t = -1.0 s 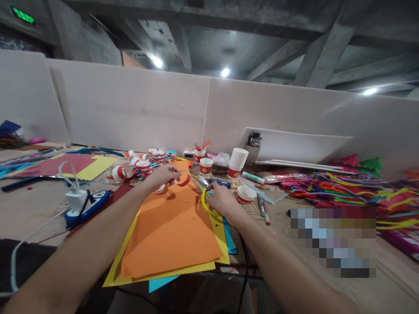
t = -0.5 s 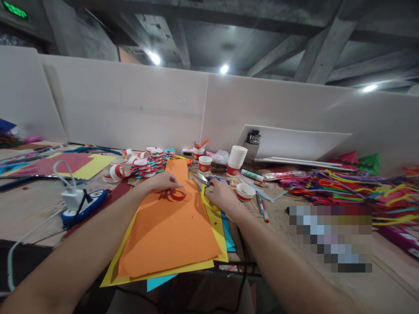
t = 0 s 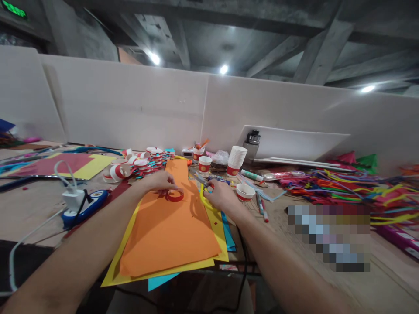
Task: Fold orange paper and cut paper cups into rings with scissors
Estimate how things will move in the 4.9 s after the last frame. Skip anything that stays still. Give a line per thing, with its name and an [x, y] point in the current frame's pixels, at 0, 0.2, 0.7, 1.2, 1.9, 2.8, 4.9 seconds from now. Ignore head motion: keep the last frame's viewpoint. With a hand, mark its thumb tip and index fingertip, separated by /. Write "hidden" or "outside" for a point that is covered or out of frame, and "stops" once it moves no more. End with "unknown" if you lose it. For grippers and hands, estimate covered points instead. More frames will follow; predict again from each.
scissors with yellow and red handles: [204, 185] [201, 190] stops
orange paper sheet: [170, 229] [170, 229] [170, 229] [170, 229] [170, 229] [166, 236] [161, 231]
turquoise paper sheet: [160, 281] [160, 281] [160, 281] [160, 281] [158, 278] [180, 275] [178, 280]
left hand: [182, 190]/[171, 193] [176, 192]/[169, 194] [177, 195]/[167, 195] [185, 189]/[172, 192] [212, 212]/[204, 205] [219, 246]/[226, 218] [214, 244]/[229, 220]
right hand: [205, 192]/[207, 188] [203, 196]/[204, 188] [199, 193]/[200, 190] [219, 216]/[221, 219] [229, 239]/[225, 239] [247, 235]/[233, 235] [244, 240]/[231, 240]

